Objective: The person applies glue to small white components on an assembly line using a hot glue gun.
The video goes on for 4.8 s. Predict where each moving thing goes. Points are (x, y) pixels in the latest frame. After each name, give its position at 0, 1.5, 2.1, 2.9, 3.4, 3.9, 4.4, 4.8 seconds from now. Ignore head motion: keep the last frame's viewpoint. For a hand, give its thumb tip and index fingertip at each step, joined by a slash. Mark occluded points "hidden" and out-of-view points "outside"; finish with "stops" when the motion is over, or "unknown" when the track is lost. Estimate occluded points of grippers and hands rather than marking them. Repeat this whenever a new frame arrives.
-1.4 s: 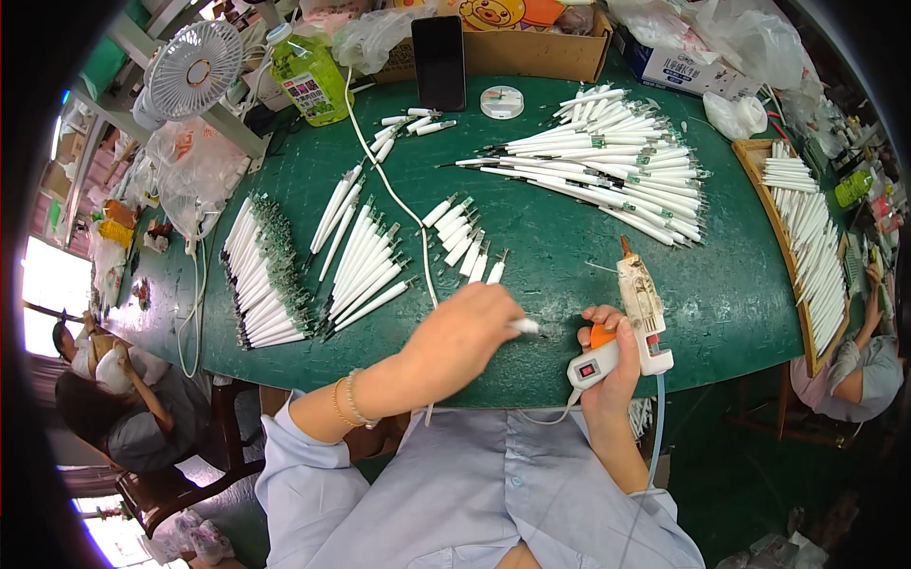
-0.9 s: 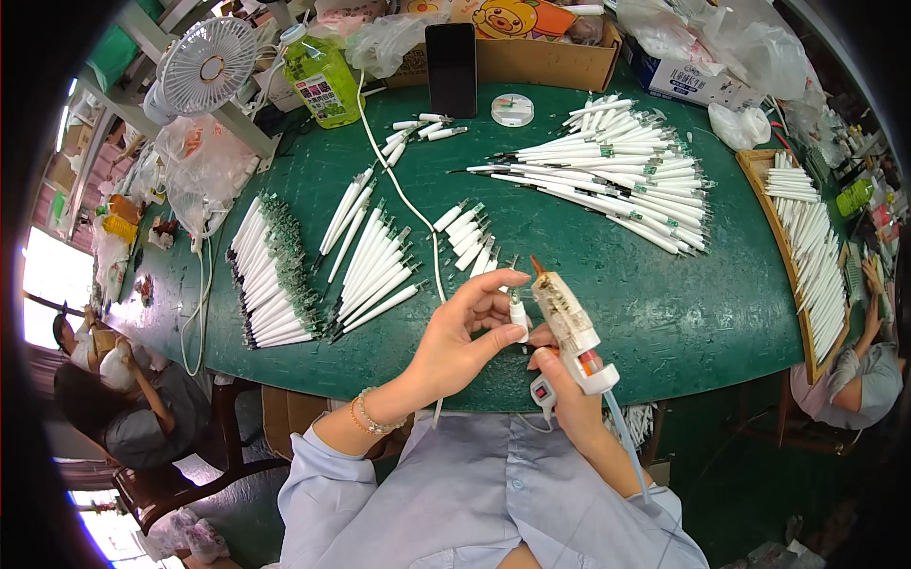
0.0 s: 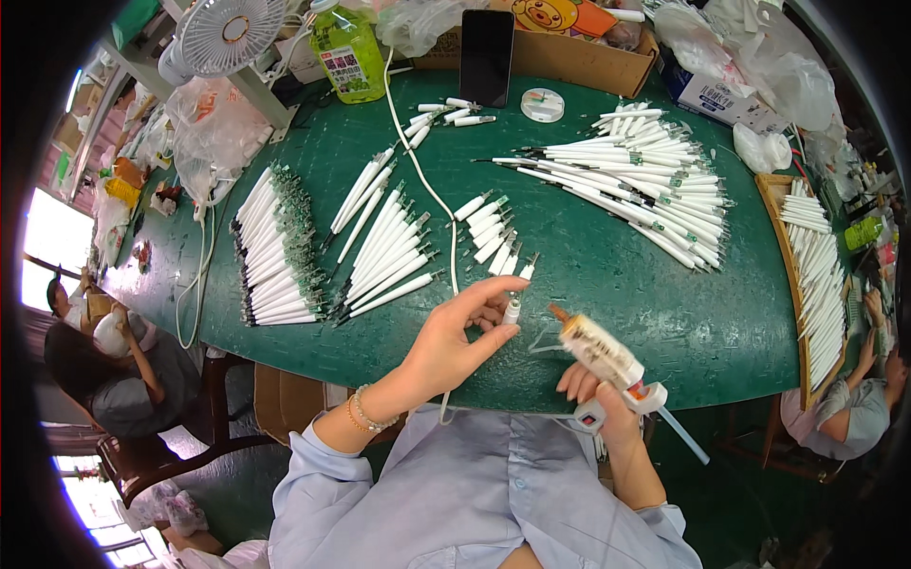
hot glue gun: (604, 356) (588, 360) (610, 349) (595, 353) (582, 355) (582, 355) (585, 350) (574, 323)
short white component: (512, 310) (514, 318) (526, 277) stops
short white component: (420, 135) (420, 135) (450, 189) (506, 299) (506, 318) (502, 304) (497, 287) (535, 321)
left hand: (513, 333)/(521, 285) (510, 335)/(537, 297) (427, 137)/(421, 125) (493, 317)/(522, 269) (503, 333)/(530, 295) unknown
right hand: (601, 385)/(583, 394) (571, 388)/(565, 382) (605, 375)/(593, 396) (598, 380)/(579, 397) (579, 383)/(570, 390) (576, 383)/(560, 373) (562, 377)/(561, 373) (549, 360)/(547, 345)

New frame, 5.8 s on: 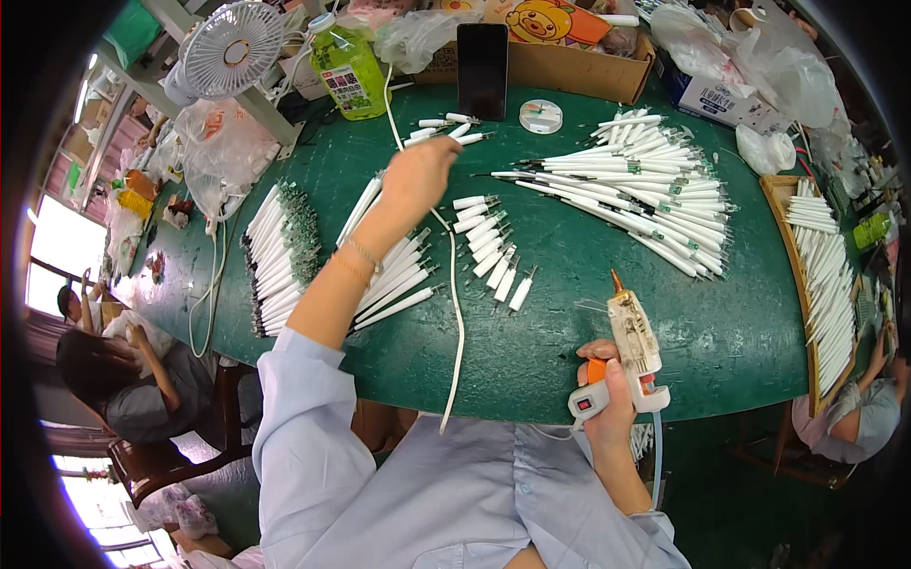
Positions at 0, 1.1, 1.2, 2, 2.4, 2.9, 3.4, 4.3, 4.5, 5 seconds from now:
hot glue gun: (635, 339) (611, 331) (594, 333) (612, 339) (580, 379) (573, 375) (574, 376) (598, 364) stops
short white component: (414, 141) (520, 293) (537, 325) (527, 321) (503, 335) (501, 339) (498, 338) hidden hidden (448, 176)
short white component: (468, 138) (468, 138) (468, 138) (468, 138) (468, 138) (468, 138) (468, 138) (468, 138) (468, 138) (467, 119)
left hand: (451, 160)/(454, 152) (523, 269)/(517, 234) (541, 308)/(534, 270) (536, 343)/(519, 291) (512, 351)/(516, 311) (508, 356)/(520, 321) (507, 353)/(517, 319) (450, 189)/(472, 163) (457, 168)/(467, 157) (462, 134)/(454, 124)
right hand: (610, 363)/(597, 353) (588, 363)/(579, 350) (560, 371)/(560, 351) (578, 369)/(573, 353) (572, 408)/(563, 409) (565, 404)/(557, 404) (565, 403)/(556, 399) (585, 391)/(576, 402) (583, 395)/(574, 392) (581, 396)/(575, 404)

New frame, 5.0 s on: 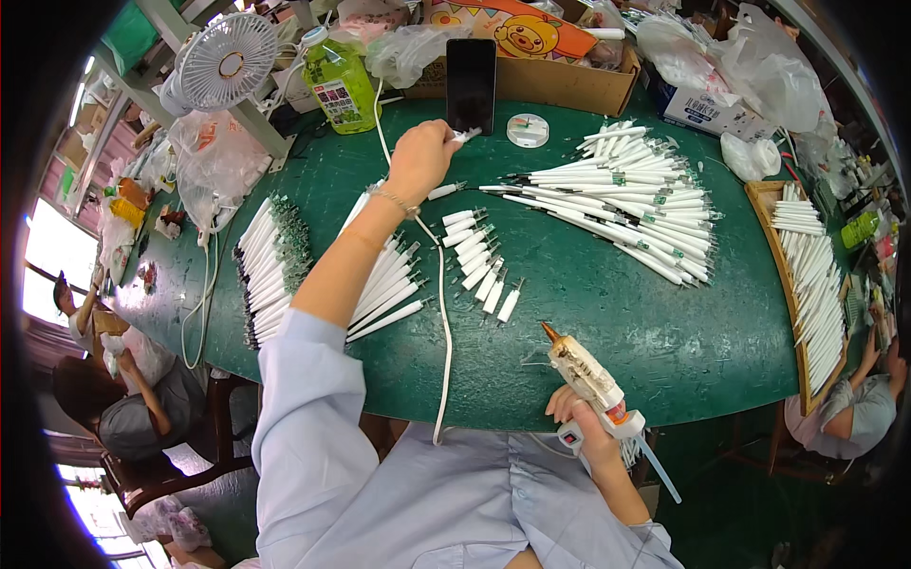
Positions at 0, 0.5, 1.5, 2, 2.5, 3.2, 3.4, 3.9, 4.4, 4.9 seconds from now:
hot glue gun: (588, 377) (584, 378) (559, 389) (560, 387) (561, 390) (558, 365) (570, 366) (563, 351) (595, 354) (668, 349)
short white component: (461, 137) (461, 324) (478, 366) (476, 365) (476, 363) (520, 379) (524, 380) (521, 357) (533, 369) (423, 190)
left hand: (455, 150)/(448, 139) (468, 329)/(479, 279) (486, 380)/(500, 344) (485, 380)/(499, 343) (481, 380)/(496, 344) (520, 389)/(509, 341) (526, 389)/(510, 339) (525, 366)/(506, 314) (558, 376)/(557, 328) (447, 203)/(448, 158)
right hand: (572, 405)/(566, 413) (584, 407)/(569, 420) (558, 416)/(548, 414) (557, 415)/(550, 420) (552, 417)/(548, 418) (529, 405)/(530, 391) (536, 403)/(537, 397) (539, 388)/(535, 369) (567, 378)/(569, 354) (645, 366)/(629, 350)

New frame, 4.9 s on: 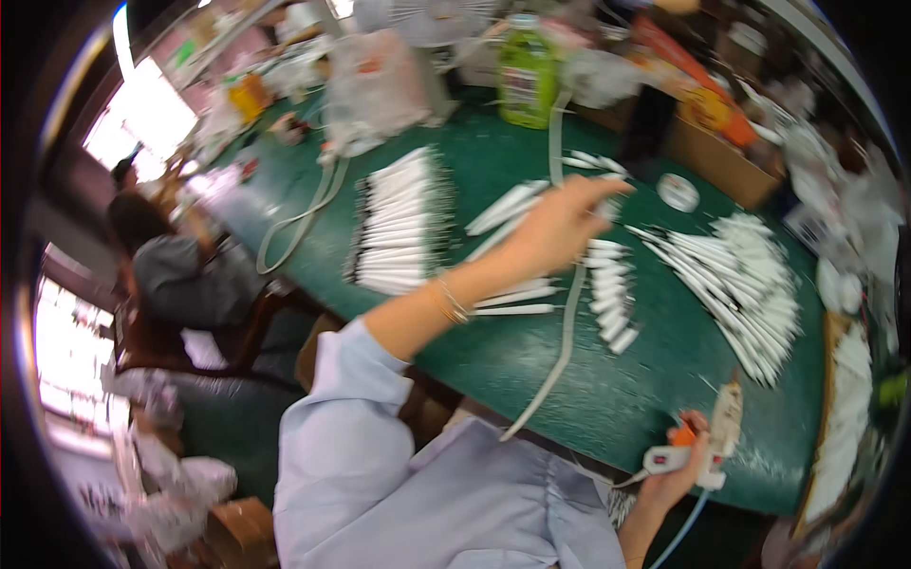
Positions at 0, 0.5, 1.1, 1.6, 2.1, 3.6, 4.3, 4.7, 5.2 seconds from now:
hot glue gun: (725, 427) (714, 427) (713, 421) (721, 417) (727, 405) (653, 423) (644, 420) (639, 422) (716, 427)
short white component: (612, 177) (612, 177) (610, 180) (608, 182) (723, 325) (608, 365) (603, 371) (610, 371) (626, 360)
left hand: (607, 227)/(624, 189) (597, 208)/(594, 205) (601, 174)/(597, 167) (603, 182)/(613, 166) (722, 364)/(732, 323) (602, 387)/(616, 348) (599, 392)/(617, 357) (602, 392)/(622, 357) (643, 352)/(669, 334)
right hand: (701, 434)/(693, 416) (688, 436)/(683, 425) (689, 430)/(683, 419) (699, 428)/(691, 412) (707, 413)/(701, 397) (648, 443)/(632, 457) (635, 442)/(624, 450) (630, 440)/(624, 434) (705, 440)/(679, 454)

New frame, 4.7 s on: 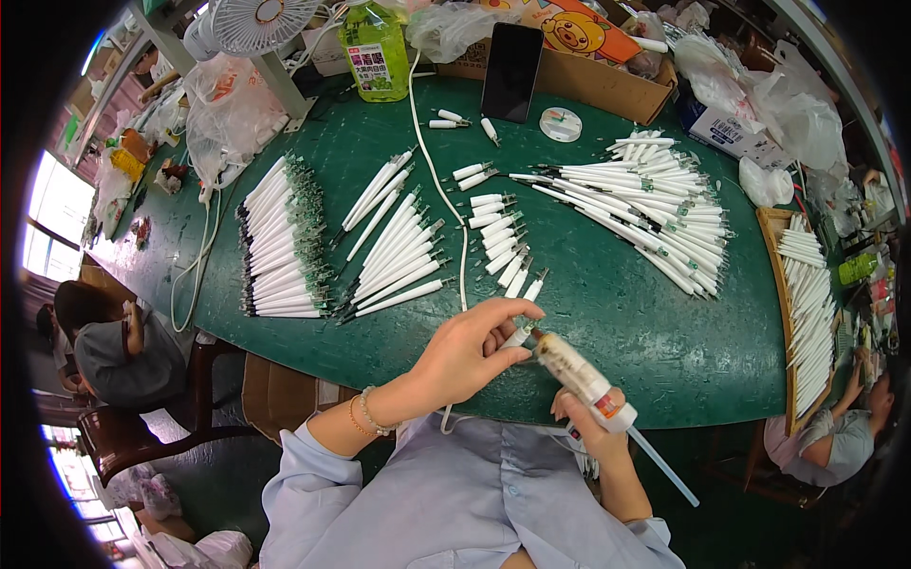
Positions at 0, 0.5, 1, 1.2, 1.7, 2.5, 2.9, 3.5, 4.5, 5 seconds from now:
hot glue gun: (576, 374) (664, 358) (662, 356) (660, 358) (597, 377) (585, 376) (587, 375) (657, 352) (659, 356) (613, 370)
short white component: (517, 337) (528, 320) (540, 304) stops
short white component: (450, 115) (450, 115) (474, 111) (487, 109) (524, 331) (515, 342) (516, 341) (564, 329) (560, 319) (560, 319)
short white component: (443, 124) (443, 124) (443, 124) (443, 124) (443, 124) (443, 124) (443, 124) (443, 124) (468, 93) (508, 317)
left hand: (522, 356)/(532, 315) (557, 301)/(581, 275) (439, 129)/(439, 119) (478, 127)/(480, 104) (520, 346)/(533, 304) (514, 361)/(531, 319) (513, 360)/(530, 317) (559, 345)/(581, 306) (459, 107)/(461, 88) (507, 332)/(519, 284)
right hand: (572, 396)/(565, 390) (655, 375)/(632, 395) (652, 378)/(628, 395) (651, 380)/(628, 397) (595, 404)/(582, 418) (582, 401)/(573, 403) (578, 403)/(568, 394) (647, 373)/(625, 393) (649, 379)/(624, 396) (610, 397)/(593, 413)

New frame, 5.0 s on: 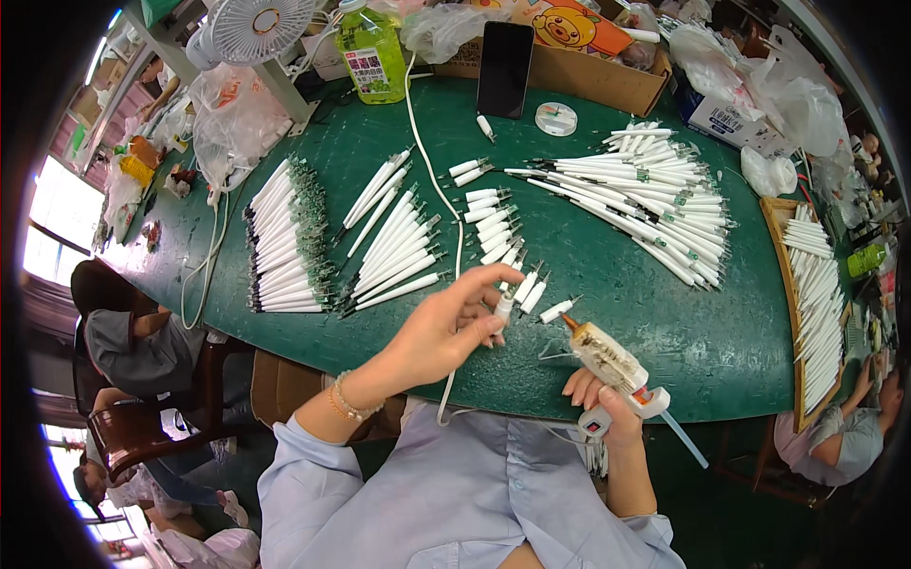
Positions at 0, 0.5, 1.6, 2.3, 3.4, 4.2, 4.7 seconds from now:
hot glue gun: (611, 361) (585, 366) (588, 365) (671, 344) (636, 338) (597, 317) (636, 338)
short white component: (504, 307) (514, 332) (520, 330) (539, 334) stops
short white component: (485, 127) (485, 127) (485, 127) (485, 127) (516, 160) (572, 325) (557, 286)
left hand: (502, 322)/(514, 275) (514, 347)/(534, 310) (516, 346)/(537, 307) (488, 224)/(478, 217) (503, 168)/(519, 119) (562, 327)/(567, 272) (551, 306)/(559, 246)
right hand: (607, 388)/(591, 406) (581, 393)/(571, 397) (580, 388)/(574, 390) (666, 363)/(644, 386) (621, 360)/(603, 350) (568, 346)/(578, 324) (611, 365)/(596, 350)

